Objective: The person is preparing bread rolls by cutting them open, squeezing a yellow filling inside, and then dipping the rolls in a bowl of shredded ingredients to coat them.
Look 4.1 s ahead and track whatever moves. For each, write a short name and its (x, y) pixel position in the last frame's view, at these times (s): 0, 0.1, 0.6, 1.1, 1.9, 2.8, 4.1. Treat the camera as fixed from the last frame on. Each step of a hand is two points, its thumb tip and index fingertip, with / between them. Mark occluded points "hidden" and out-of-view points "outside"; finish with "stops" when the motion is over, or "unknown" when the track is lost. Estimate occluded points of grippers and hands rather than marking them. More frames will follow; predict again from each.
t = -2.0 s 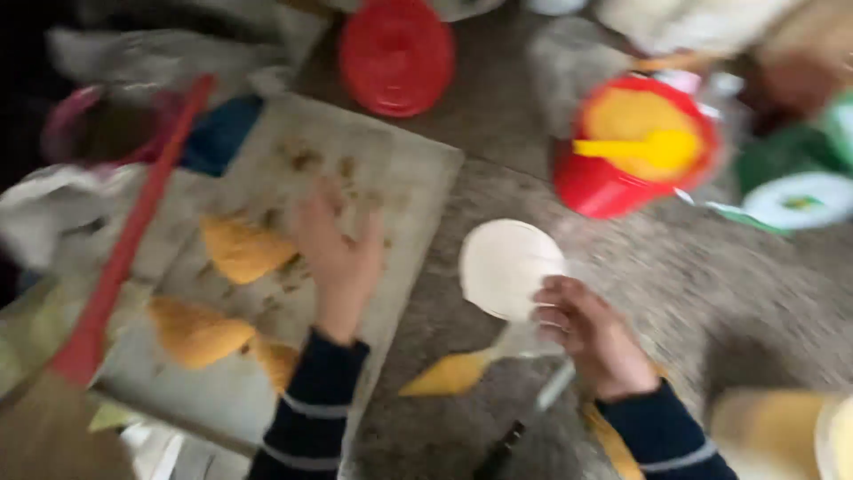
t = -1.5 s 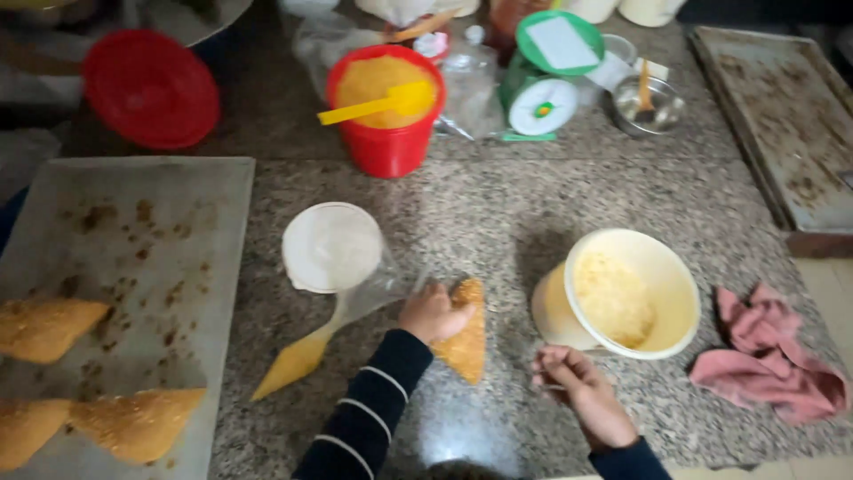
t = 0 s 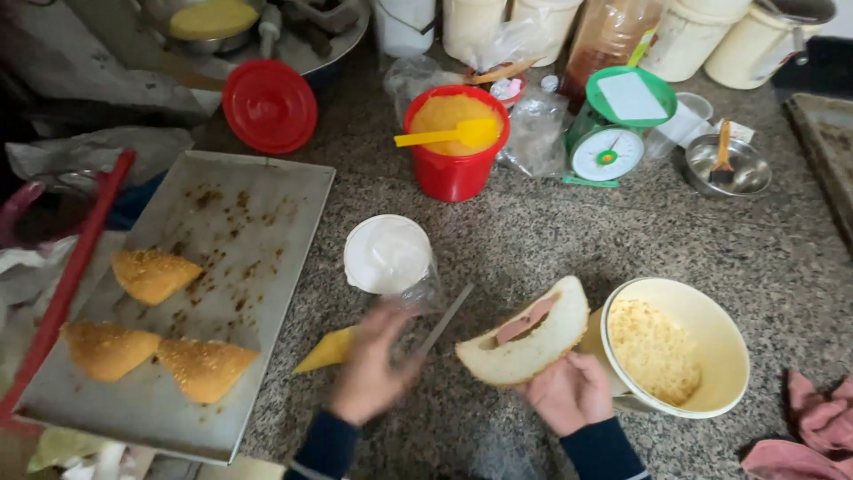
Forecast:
triangular sesame bread roll: (528, 336) (533, 335) (520, 348) (503, 361) (517, 351) (521, 332) (541, 336)
clear piping bag of yellow filling: (360, 333) (377, 321) (329, 290) (342, 369) (388, 413) (362, 424) (323, 277)
left hand: (421, 352)/(421, 311) (368, 337)/(363, 303) (335, 302)/(340, 313) (356, 341)/(438, 394) (457, 366)/(473, 432) (408, 388)/(452, 454) (350, 274)/(350, 315)
right hand: (567, 353)/(533, 325) (575, 353)/(536, 313) (564, 359)/(520, 331) (532, 371)/(491, 340) (533, 386)/(494, 345) (564, 360)/(534, 322) (587, 358)/(552, 309)

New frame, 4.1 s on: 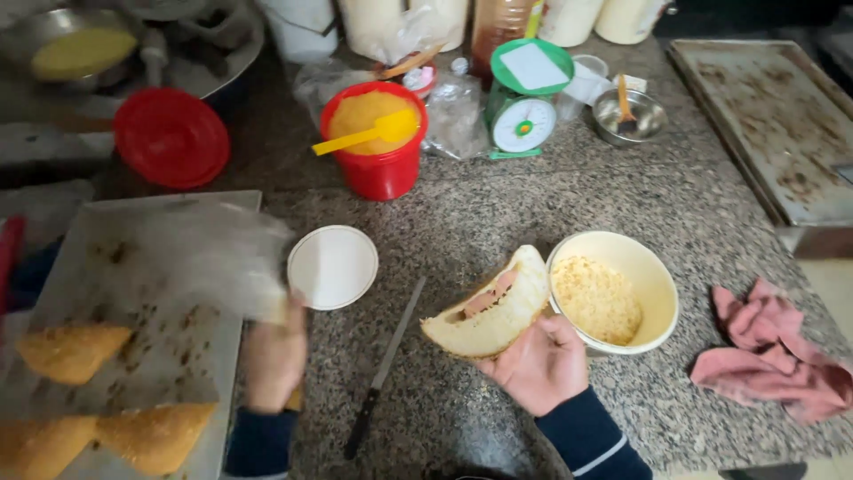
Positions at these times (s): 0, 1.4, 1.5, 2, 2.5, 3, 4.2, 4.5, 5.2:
triangular sesame bread roll: (490, 309) (674, 242) (682, 253) (647, 281) (641, 285) (639, 289) (637, 277) (626, 277) (641, 279)
clear piping bag of yellow filling: (267, 304) (338, 346) stops
left hand: (294, 295)/(306, 335) (643, 295)/(641, 211) (650, 302)/(653, 221) (633, 315)/(627, 263) (636, 318)/(624, 266) (633, 322)/(619, 271) (627, 317)/(574, 222) (620, 319)/(567, 230) (619, 310)/(595, 244)
right hand: (536, 319)/(497, 282) (589, 400)/(570, 376) (616, 383)/(597, 370) (668, 343)/(645, 332) (690, 324)/(663, 316) (694, 314)/(672, 310) (681, 279)/(675, 276) (699, 289)/(688, 287) (758, 331)/(711, 305)

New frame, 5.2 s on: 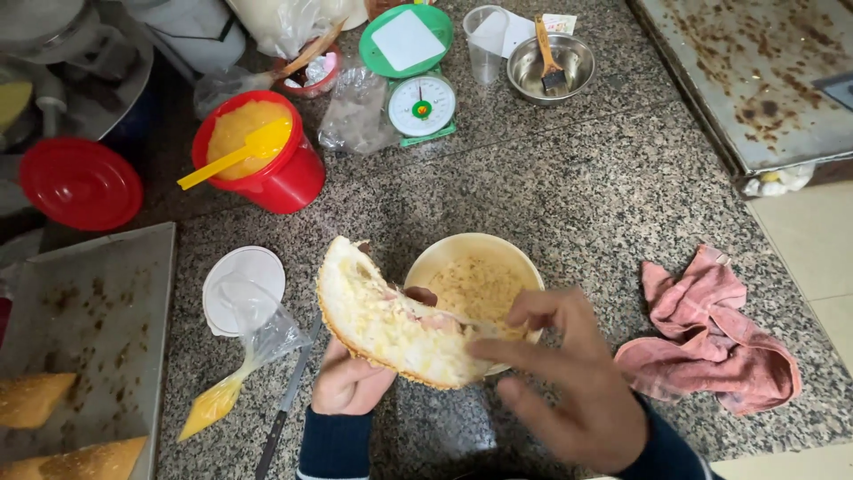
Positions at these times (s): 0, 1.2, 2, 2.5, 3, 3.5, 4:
triangular sesame bread roll: (393, 327) (342, 410) outside outside outside (88, 383) outside
clear piping bag of yellow filling: (245, 369) (245, 369) (245, 369) (245, 369) (245, 369) (245, 369) (264, 365)
left hand: (381, 361)/(387, 274) (384, 388)/(403, 299) (364, 435)/(345, 315) (185, 420)/(170, 349) (77, 381)/(61, 376) (116, 374)/(128, 381) (257, 400)/(248, 372)
right hand: (506, 385)/(474, 350) (451, 362)/(463, 297) (335, 350)/(325, 239) (322, 282)/(316, 246) (285, 314)/(283, 296) (320, 314)/(318, 301) (330, 339)/(331, 327)

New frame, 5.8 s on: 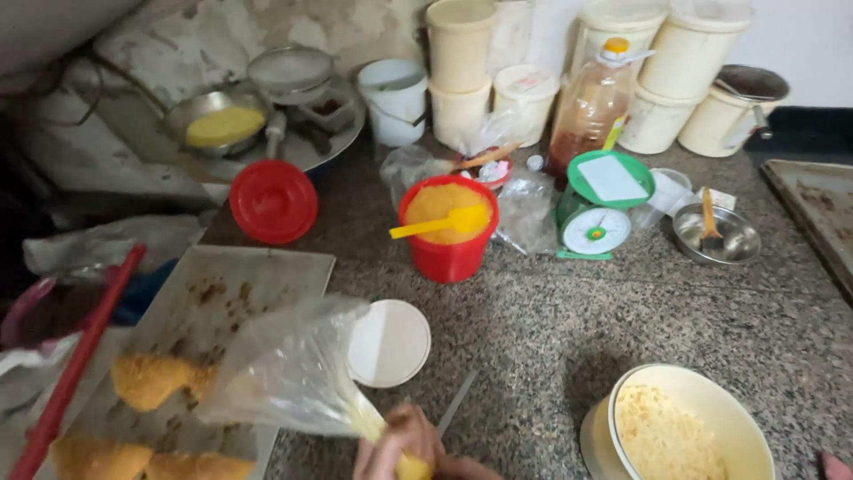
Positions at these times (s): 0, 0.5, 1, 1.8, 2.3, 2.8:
clear piping bag of yellow filling: (357, 413) (432, 344) (499, 139) (486, 155) stops
cream plastic tub of shredded topping: (677, 431) (677, 431) (677, 431) (677, 431) (677, 431) (665, 451)
left hand: (416, 428)/(412, 447) (474, 340)/(473, 341) (522, 141)/(518, 156) (510, 126)/(506, 110) (519, 447)/(513, 407) (366, 364)/(330, 387)

